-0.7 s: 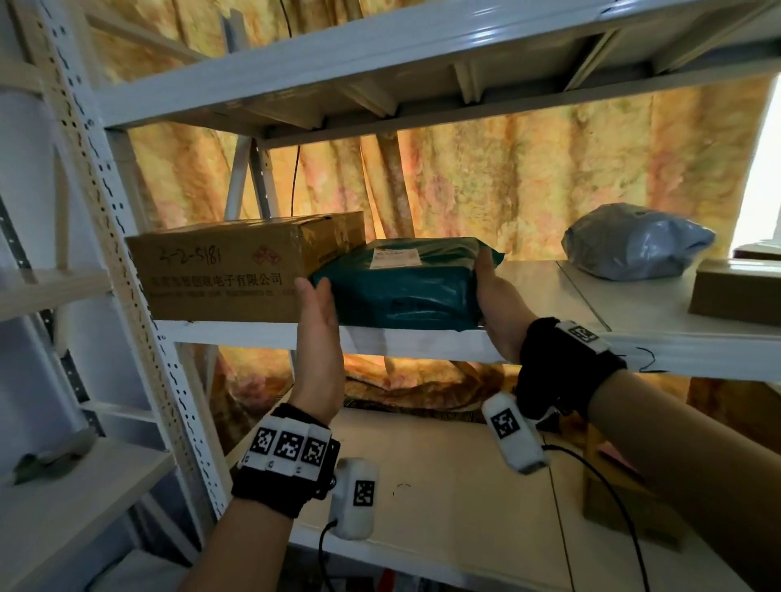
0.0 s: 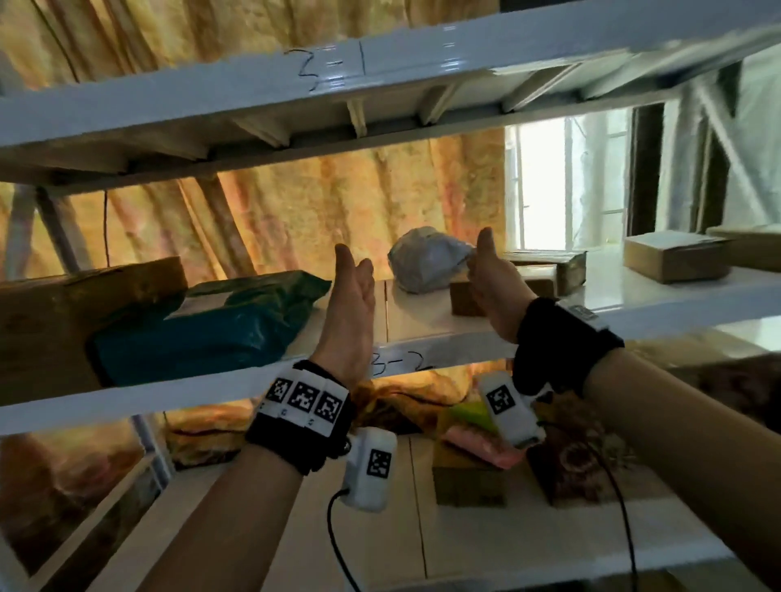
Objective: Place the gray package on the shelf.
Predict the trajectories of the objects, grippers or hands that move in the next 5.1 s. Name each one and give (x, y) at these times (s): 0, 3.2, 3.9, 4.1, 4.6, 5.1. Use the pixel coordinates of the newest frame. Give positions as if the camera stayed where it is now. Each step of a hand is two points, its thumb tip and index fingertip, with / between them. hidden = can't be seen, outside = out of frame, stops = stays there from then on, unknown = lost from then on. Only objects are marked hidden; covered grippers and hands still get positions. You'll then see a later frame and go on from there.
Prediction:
gray plastic package: (428, 259) (432, 269) (444, 285) (436, 288) (430, 288) (428, 289)
right hand: (478, 222)/(455, 254) (441, 225)/(443, 250) (453, 223)/(450, 263) (454, 233)/(447, 268) (494, 234)/(505, 247) (487, 242)/(478, 263)

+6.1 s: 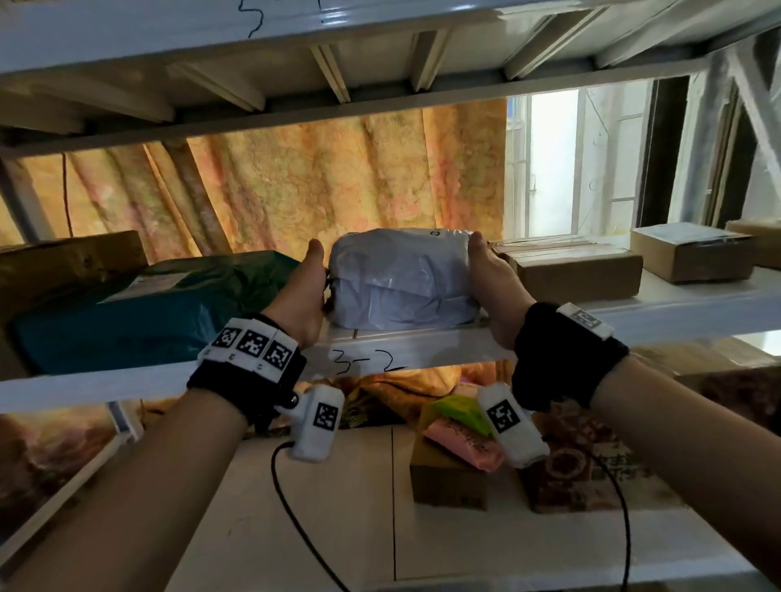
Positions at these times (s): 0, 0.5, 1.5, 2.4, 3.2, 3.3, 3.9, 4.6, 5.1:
gray plastic package: (403, 278) (403, 280) (396, 282) (393, 285) (416, 279) (408, 281) (392, 270) (402, 266) (398, 263)
left hand: (322, 240)/(359, 268) (338, 246)/(370, 267) (318, 240)/(357, 265) (337, 259)/(376, 266) (362, 260)/(394, 274) (356, 258)/(398, 272) (337, 167)/(406, 220) (306, 169)/(363, 185) (318, 240)/(323, 271)
right hand: (474, 237)/(466, 247) (461, 228)/(449, 247) (434, 250)/(436, 246) (436, 250)/(418, 273) (455, 247)/(441, 265) (439, 251)/(427, 275) (430, 251)/(409, 279) (445, 233)/(446, 234) (438, 249)/(451, 247)

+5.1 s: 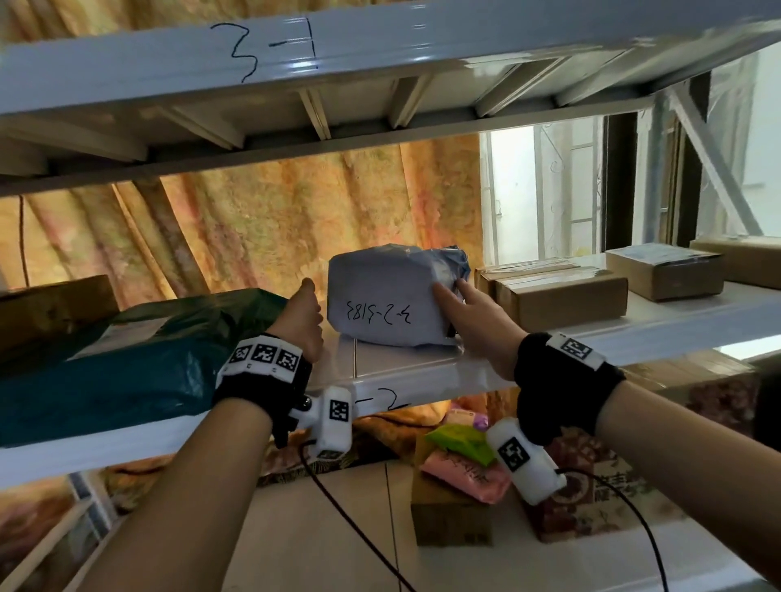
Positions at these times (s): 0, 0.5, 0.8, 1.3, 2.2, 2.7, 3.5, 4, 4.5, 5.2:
gray plastic package: (394, 295) (406, 293) (391, 273) (380, 275) (377, 293) (366, 290) (338, 292) (332, 304) (316, 325) (308, 322)
left hand: (309, 276)/(313, 306) (337, 287)/(371, 315) (336, 286)/(380, 316) (371, 307)/(408, 319) (191, 174)/(265, 189) (294, 249)/(349, 258) (296, 308)/(341, 281) (270, 281)/(315, 274) (218, 272)/(266, 283) (204, 241)/(257, 290)
right hand: (435, 280)/(444, 276) (476, 233)/(452, 270) (453, 184)/(430, 225) (354, 155)/(363, 202) (368, 185)/(373, 226) (415, 227)/(424, 220) (332, 220)/(339, 247) (315, 245)/(333, 274) (283, 260)/(300, 257) (369, 253)/(347, 277)

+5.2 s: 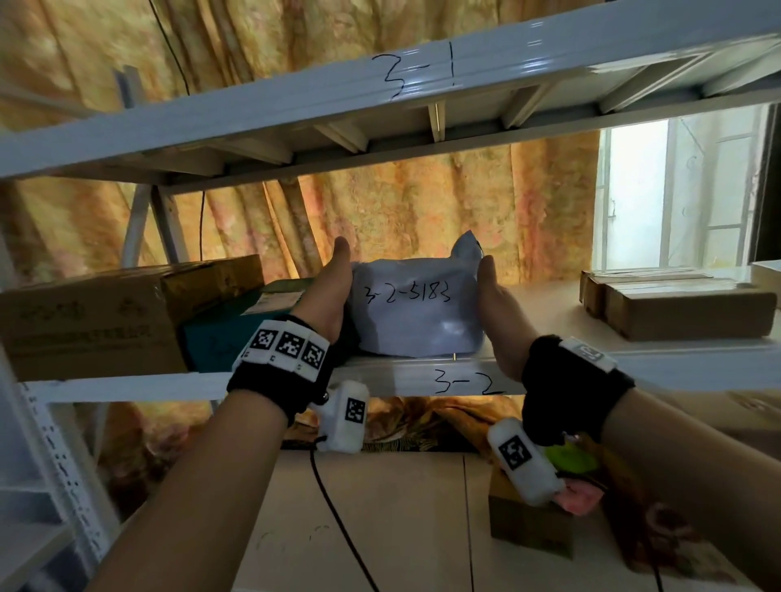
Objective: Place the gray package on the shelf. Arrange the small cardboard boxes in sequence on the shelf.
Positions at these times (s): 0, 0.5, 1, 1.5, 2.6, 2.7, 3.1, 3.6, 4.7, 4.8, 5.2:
small cardboard box: (691, 309) (691, 309) (691, 309) (691, 309) (627, 285) (629, 284) (614, 267) (611, 285) (586, 269) (571, 265) (568, 277)
left hand: (345, 230)/(379, 273) (342, 199)/(346, 229) (552, 196)/(541, 223) (637, 267)/(658, 296) (581, 271)/(577, 287) (587, 263)/(599, 286) (630, 288)/(594, 261) (606, 279)/(598, 267) (523, 269)/(565, 276) (507, 279)/(555, 278) (511, 282)/(567, 280)
right hand: (481, 248)/(454, 269) (493, 252)/(472, 264) (656, 203)/(618, 230) outside (724, 267)/(664, 233) (713, 263)/(655, 232) (677, 252)/(633, 225) (689, 235)/(625, 263) (655, 253)/(613, 268) (631, 281)/(613, 251) (604, 340)/(597, 284)

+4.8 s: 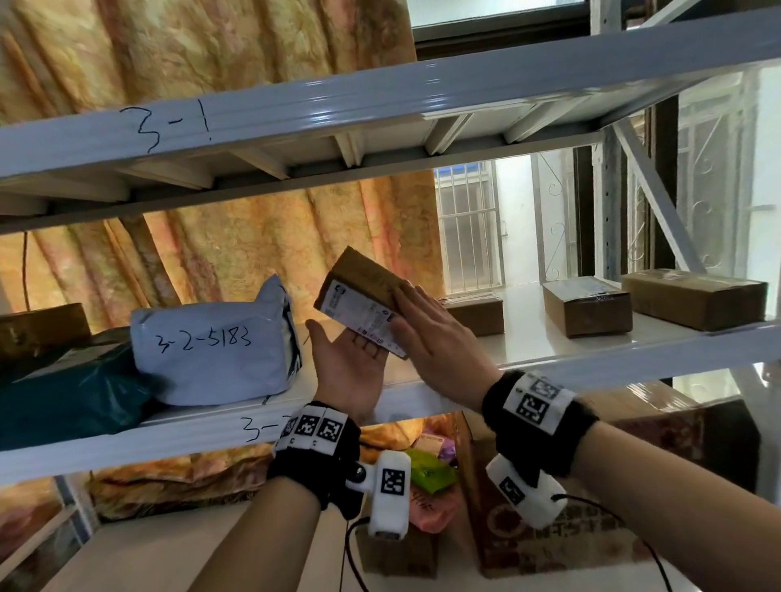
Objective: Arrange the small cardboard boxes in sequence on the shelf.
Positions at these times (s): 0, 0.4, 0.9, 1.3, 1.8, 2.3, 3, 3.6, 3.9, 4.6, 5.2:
small cardboard box: (366, 302) (364, 313) (372, 304) (402, 295) (401, 318) (403, 317) (399, 318) (409, 311) (431, 313) (400, 347) (363, 354)
left hand: (311, 318)/(368, 312) (318, 321)/(372, 314) (323, 318)/(378, 312) (353, 280)/(394, 291) (352, 299)/(394, 314) (371, 311)/(414, 311) (351, 305)/(369, 320) (362, 309)/(374, 330) (382, 308)/(399, 328) (342, 292)/(341, 315) (324, 275)/(327, 293)
right hand: (390, 318)/(393, 288) (378, 374)/(381, 320) (399, 346)/(400, 297) (430, 297)/(426, 287) (428, 314)/(417, 308) (466, 271)/(426, 315) (428, 261)/(415, 271) (398, 247)/(423, 288) (464, 251)/(465, 289) (449, 301)/(442, 350) (392, 316)/(396, 365)

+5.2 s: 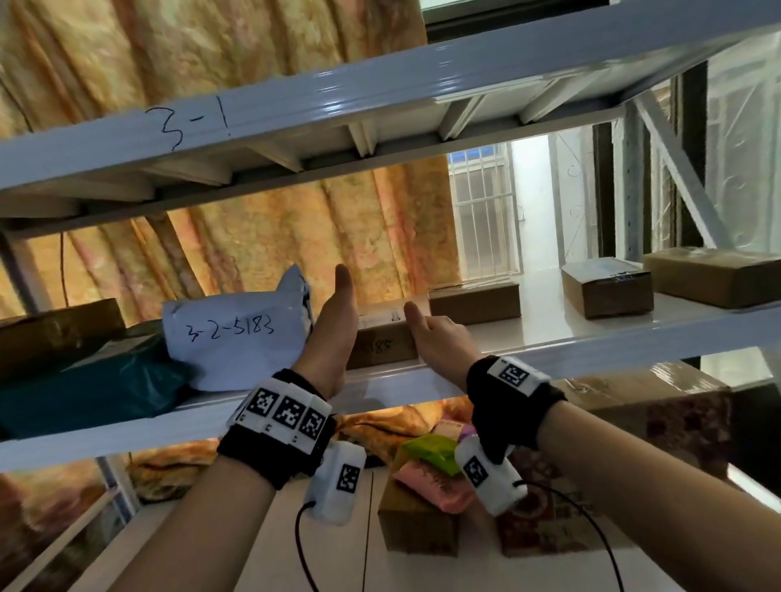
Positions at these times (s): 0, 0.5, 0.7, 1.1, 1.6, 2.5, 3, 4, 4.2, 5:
small cardboard box: (381, 338) (359, 334) stops
small cardboard box: (476, 303) (476, 303) (476, 303) (482, 296) (522, 269) (528, 301) (537, 308) (482, 327) (469, 326) (463, 323)
left hand: (341, 263)/(344, 281) (411, 240)/(418, 272) (426, 240)/(422, 272) (429, 250)/(421, 276) (441, 250)/(473, 284) (464, 256)/(459, 288) (476, 285)/(485, 318) (418, 292)/(411, 320) (410, 296)/(407, 314) (553, 249)/(543, 281)
right hand: (408, 302)/(413, 349) (524, 234)/(513, 264) (526, 231)/(532, 259) (513, 246)/(512, 279) (553, 228)/(535, 247) (570, 258)/(547, 274) (592, 270)/(566, 287) (531, 275)/(501, 301) (517, 277)/(500, 297) (669, 216)/(642, 237)

